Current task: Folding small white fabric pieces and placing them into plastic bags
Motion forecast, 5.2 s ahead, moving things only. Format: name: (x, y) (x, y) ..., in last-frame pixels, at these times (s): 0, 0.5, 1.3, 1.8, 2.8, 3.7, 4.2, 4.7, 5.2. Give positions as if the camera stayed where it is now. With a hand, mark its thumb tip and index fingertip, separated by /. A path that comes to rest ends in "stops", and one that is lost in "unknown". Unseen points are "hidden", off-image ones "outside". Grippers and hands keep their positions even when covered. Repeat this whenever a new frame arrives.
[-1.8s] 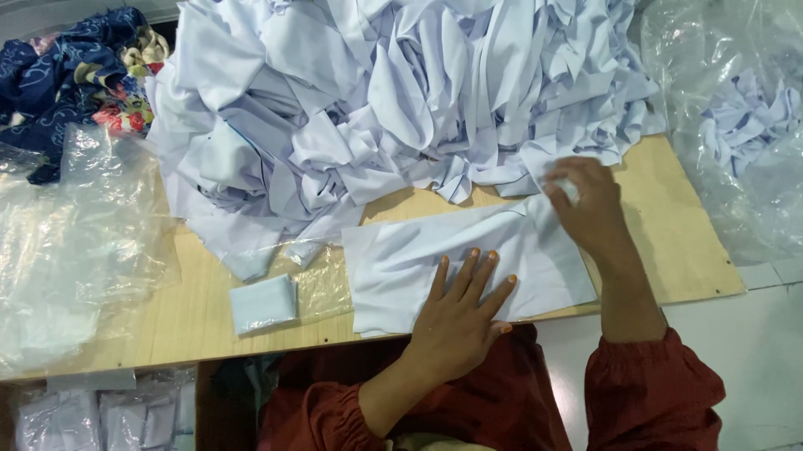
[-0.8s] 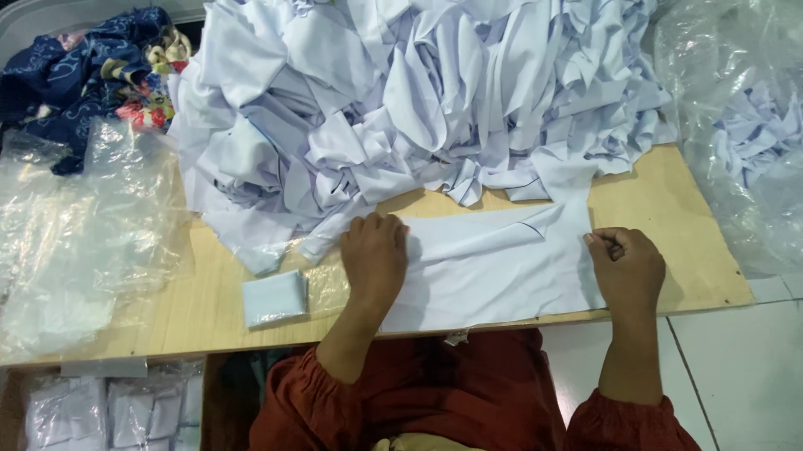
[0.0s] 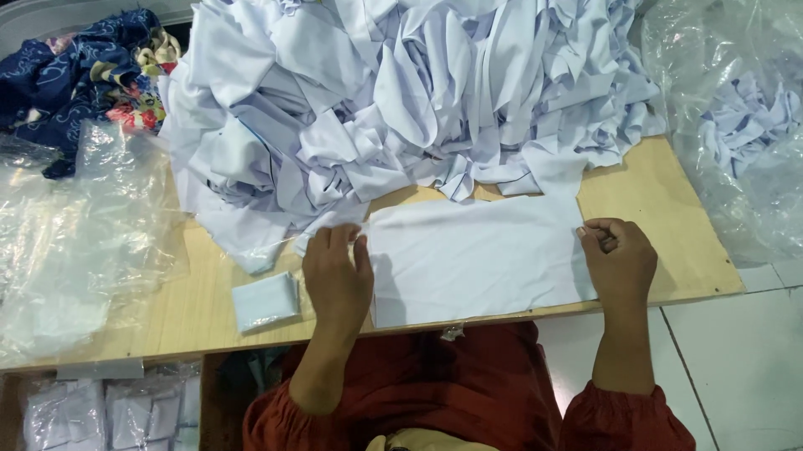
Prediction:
white fabric piece: (477, 261) (484, 256) (485, 254) (483, 254) (494, 260) (442, 264) (434, 262) (409, 266) (413, 270)
left hand: (362, 240)/(356, 233) (325, 279)/(330, 263) (361, 294)/(371, 276) (360, 290)/(367, 277) (414, 306)/(414, 280) (393, 274)/(376, 245) (394, 287)/(399, 273) (371, 278)/(380, 260) (379, 306)/(398, 295)
right hand: (580, 236)/(588, 229) (434, 280)/(434, 280) (391, 283)/(391, 285) (396, 293)/(402, 292) (604, 257)/(610, 262) (502, 276)/(504, 270) (477, 268)/(486, 264) (414, 294)/(419, 284) (441, 304)/(433, 295)

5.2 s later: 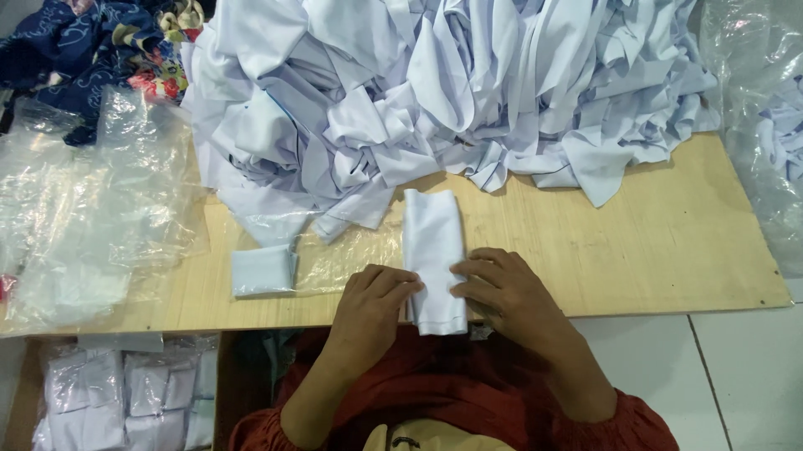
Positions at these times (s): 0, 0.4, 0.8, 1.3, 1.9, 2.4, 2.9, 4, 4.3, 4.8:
white fabric piece: (435, 262) (452, 268) (455, 242) (456, 240) (452, 236) (449, 222) (454, 225) (443, 231) (442, 229) (452, 231)
left hand: (398, 296)/(418, 287) (407, 300)/(436, 293) (438, 267)/(423, 276) (438, 249)/(425, 249) (463, 287)/(444, 233) (435, 218)/(430, 199) (437, 216)/(430, 213) (441, 218)/(418, 185) (441, 223)/(413, 189) (448, 222)/(436, 218)
right hand: (462, 298)/(455, 290) (480, 317)/(478, 307) (482, 261)/(481, 263) (475, 252)/(486, 244) (464, 272)/(460, 256) (459, 208)/(461, 209) (461, 218)/(471, 215) (451, 224)/(444, 213) (450, 228)/(447, 214) (462, 225)/(456, 218)

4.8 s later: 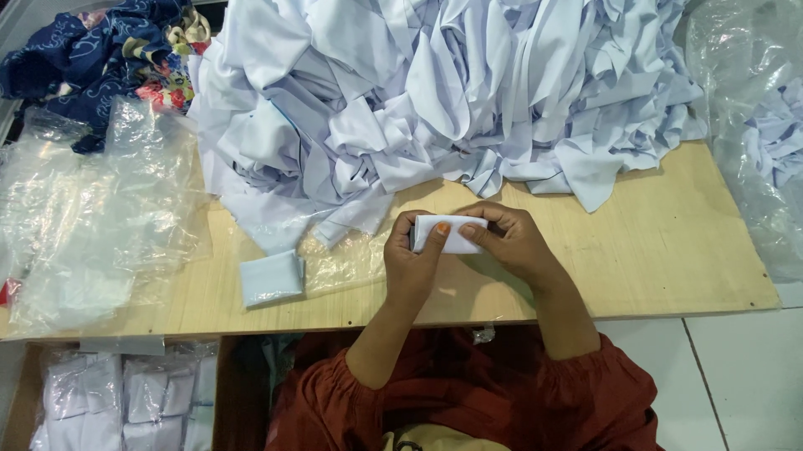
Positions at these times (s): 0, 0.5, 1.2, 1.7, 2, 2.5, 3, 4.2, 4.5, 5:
white fabric piece: (450, 234) (468, 212) (481, 293) (471, 304) (466, 287) (450, 266) (425, 250) (436, 261) (433, 258) (420, 256)
clear plastic bag with folded fabric: (319, 258) (319, 258) (377, 278) (385, 279) (398, 283) (394, 277) stops
left hand: (446, 226)/(435, 222) (394, 244)/(386, 239) (438, 303)/(441, 297) (443, 288)/(446, 283) (467, 308)/(468, 294) (441, 297)/(429, 252) (444, 296)/(435, 253) (438, 309)/(441, 258) (469, 325)/(460, 271) (423, 315)/(427, 285)
right hand: (460, 229)/(454, 221) (480, 205)/(478, 193) (499, 288)/(492, 275) (480, 308)/(469, 290) (475, 292)/(469, 275) (459, 267)/(457, 254) (447, 257)/(448, 241) (470, 268)/(471, 263) (467, 268)/(464, 263) (456, 278)/(450, 266)

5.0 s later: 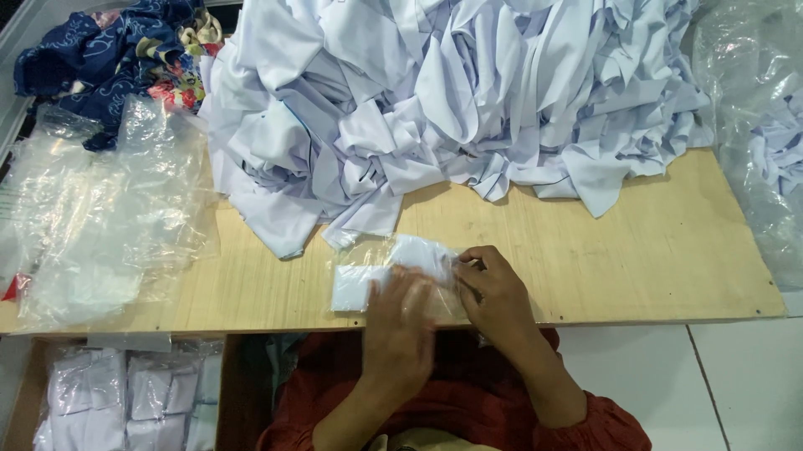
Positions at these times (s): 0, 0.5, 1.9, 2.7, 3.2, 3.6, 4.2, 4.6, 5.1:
white fabric piece: (424, 258) (408, 257) (376, 247) (361, 248) (361, 244) (360, 246) (341, 257) (329, 260) (329, 260)
clear plastic bag with folded fabric: (401, 278) (396, 278) (382, 270) (384, 267) (397, 265) (405, 264) (394, 276) (360, 280) (360, 280)
left hand: (427, 317)/(431, 287) (394, 308)/(391, 275) (395, 315)/(395, 269) (383, 297)/(389, 262) (407, 275)/(393, 235) (407, 274)/(392, 235) (381, 281)/(369, 244) (335, 247)/(325, 216) (291, 130)/(263, 122)
right hand: (460, 280)/(453, 269) (448, 280)/(439, 272) (403, 279)/(426, 273) (415, 255)/(423, 271) (444, 256)/(442, 221) (458, 262)/(472, 216) (436, 292)/(441, 256) (423, 252)/(416, 239) (302, 114)/(291, 108)

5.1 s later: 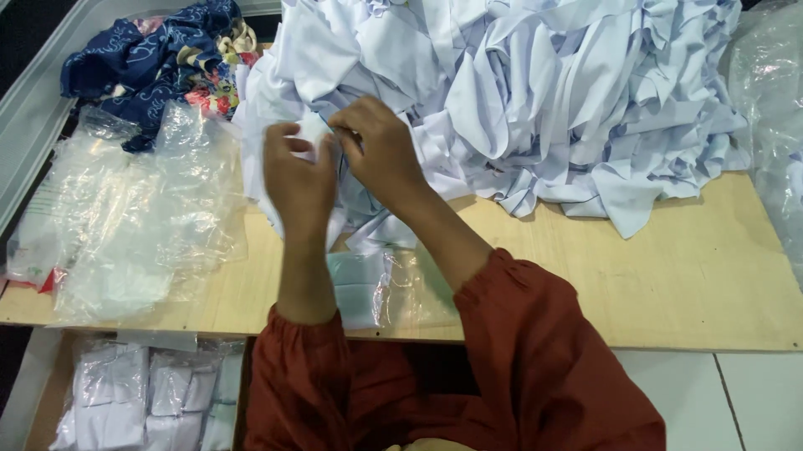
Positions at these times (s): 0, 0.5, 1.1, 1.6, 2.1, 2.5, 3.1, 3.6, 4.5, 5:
white fabric piece with blue edge line: (311, 144) (342, 117) (625, 246) (556, 285) (561, 281) (561, 291) (626, 286) (659, 292) (512, 274) (499, 274)
left hand: (324, 139)/(299, 131) (318, 90)/(321, 67) (495, 251)/(504, 243) (442, 267)/(435, 272) (447, 263)/(444, 267) (471, 293)/(459, 278) (498, 312)/(496, 297) (516, 309)/(503, 304) (406, 267)/(399, 257) (412, 270)/(407, 263)
right hand: (338, 125)/(328, 119) (331, 93)/(328, 67) outside (645, 259)/(656, 245) (699, 249)/(700, 247) (657, 271)/(676, 267) (775, 264)/outside outside (623, 270)/(646, 229) (586, 261)/(601, 249)

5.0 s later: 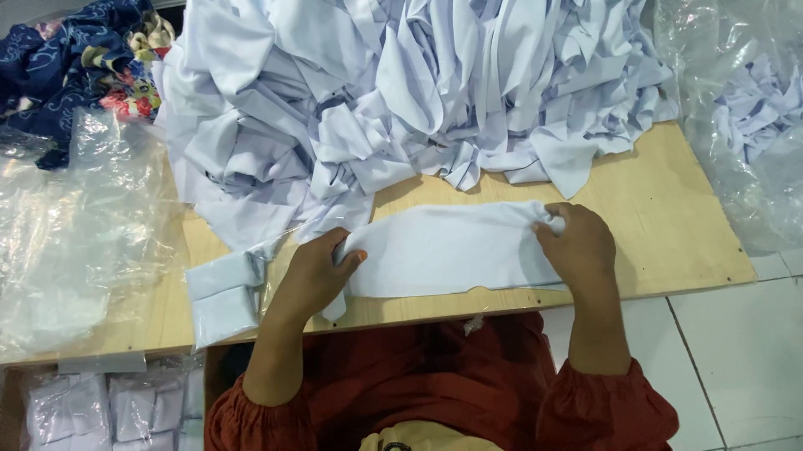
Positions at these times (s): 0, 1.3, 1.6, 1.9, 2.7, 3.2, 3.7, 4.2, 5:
white fabric piece with blue edge line: (452, 249) (452, 246) (451, 244) (451, 245) (482, 243) (471, 243) (471, 243) (469, 241) (446, 246)
left hand: (360, 256)/(356, 250) (340, 278)/(330, 278) (313, 261)/(277, 246) (322, 273)/(315, 266) (432, 252)/(424, 200) (425, 265)/(393, 251) (406, 260)/(378, 248) (387, 261)/(375, 267) (392, 240)/(384, 224)
right hand: (533, 226)/(547, 213) (553, 246)/(554, 230) (534, 241)/(534, 229) (485, 250)/(489, 238) (545, 245)/(541, 232) (509, 224)/(524, 223) (517, 230)/(529, 224) (478, 261)/(495, 231) (509, 258)/(507, 244)

